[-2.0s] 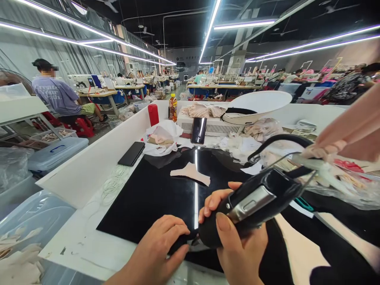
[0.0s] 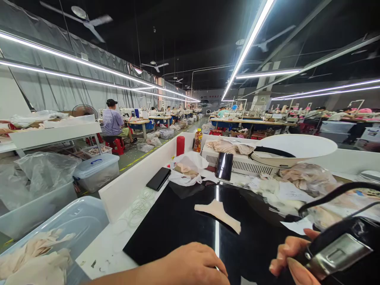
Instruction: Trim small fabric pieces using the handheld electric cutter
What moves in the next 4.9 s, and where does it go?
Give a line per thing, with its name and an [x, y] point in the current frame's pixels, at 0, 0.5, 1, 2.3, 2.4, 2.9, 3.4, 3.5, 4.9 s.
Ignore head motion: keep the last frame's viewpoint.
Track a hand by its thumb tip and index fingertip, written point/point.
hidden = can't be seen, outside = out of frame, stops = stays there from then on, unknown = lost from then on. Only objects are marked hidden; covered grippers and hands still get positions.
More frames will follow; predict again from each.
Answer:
black handheld electric cutter: hidden hidden [353, 265] [317, 252] [316, 254] [314, 260] [312, 268] [310, 266] hidden
thin sheer fabric piece: [248, 281] outside outside outside outside outside outside outside outside
left hand: outside [227, 283]/outside outside outside/[256, 283] outside/[256, 284] outside outside/[256, 281] outside/[257, 282] outside

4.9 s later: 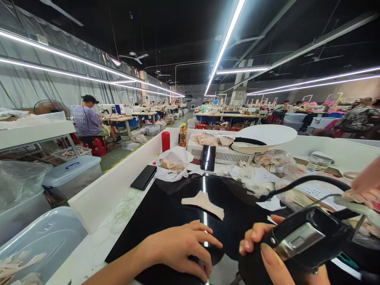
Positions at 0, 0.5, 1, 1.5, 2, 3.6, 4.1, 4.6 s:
black handheld electric cutter: hidden [314, 239] [303, 236] [294, 234] [297, 240] hidden hidden [318, 227]
thin sheer fabric piece: [224, 271] [219, 269] [222, 266] [219, 271] [220, 272] [221, 272] [225, 254] [230, 261]
left hand: [212, 284]/[208, 281] [198, 235]/[206, 238] [213, 264]/[222, 253] outside/[237, 271] outside/[239, 272] outside/[238, 275] [217, 267]/[223, 269] [222, 276]/[229, 280]

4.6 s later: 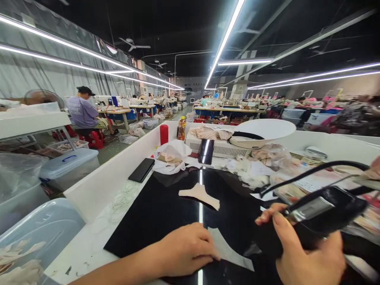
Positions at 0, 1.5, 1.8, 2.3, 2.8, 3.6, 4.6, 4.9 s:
black handheld electric cutter: [312, 218] [279, 222] [281, 225] [280, 220] [280, 223] [275, 231] [320, 233] [311, 235]
thin sheer fabric piece: [224, 249] [217, 249] [217, 250] [218, 251] [219, 251] [215, 254] [228, 257] [228, 256]
left hand: [217, 262]/[222, 265] [208, 264]/[221, 251] [208, 265]/[221, 252] [209, 267]/[225, 258] [208, 281]/[227, 263] outside/[228, 264] outside/[235, 271] outside/[234, 272]
right hand: [268, 208]/[288, 206] [243, 217]/[261, 207] [245, 220]/[262, 210] [248, 216]/[264, 207] [246, 220]/[262, 209] [241, 225]/[255, 213] [274, 222]/[294, 215] [268, 224]/[290, 217]

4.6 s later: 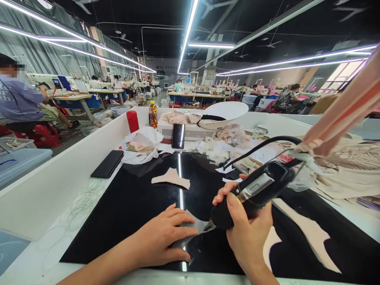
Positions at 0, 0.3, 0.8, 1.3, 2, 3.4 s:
black handheld electric cutter: [256, 190] [251, 193] [264, 191] [272, 190] [267, 189] [277, 175]
thin sheer fabric piece: [196, 226] [196, 226] [198, 227] [199, 226] [196, 228] [177, 206]
left hand: [191, 268]/[201, 235] [190, 266]/[200, 237] [189, 263]/[201, 237] [188, 262]/[202, 237] [185, 241]/[196, 227] [175, 206]/[172, 196]
right hand: [226, 191]/[240, 181] [222, 193]/[237, 183] [233, 190]/[248, 182] [240, 187]/[255, 180] [238, 186]/[252, 182] [183, 206]/[182, 207]

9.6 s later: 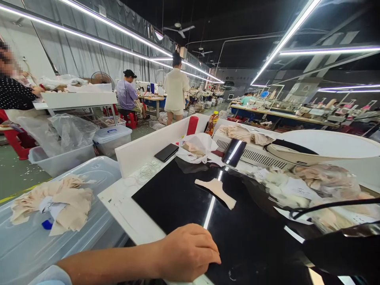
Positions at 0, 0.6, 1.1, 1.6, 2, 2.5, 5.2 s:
thin pale pink fabric piece: hidden outside outside outside outside outside [247, 274]
left hand: [212, 256]/[221, 264] [212, 256]/[224, 268] outside outside outside outside [256, 264]/[241, 260]

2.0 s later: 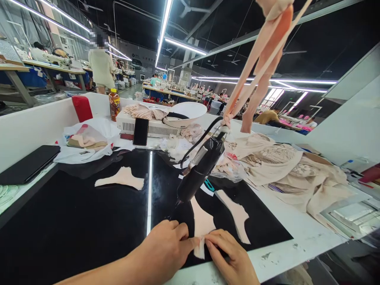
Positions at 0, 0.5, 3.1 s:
thin pale pink fabric piece: [202, 222] [214, 206] outside
left hand: [184, 247]/[195, 241] [186, 246]/[193, 244] [136, 261]/[133, 259]
right hand: [209, 243]/[201, 240] [234, 197]/[230, 199] unknown

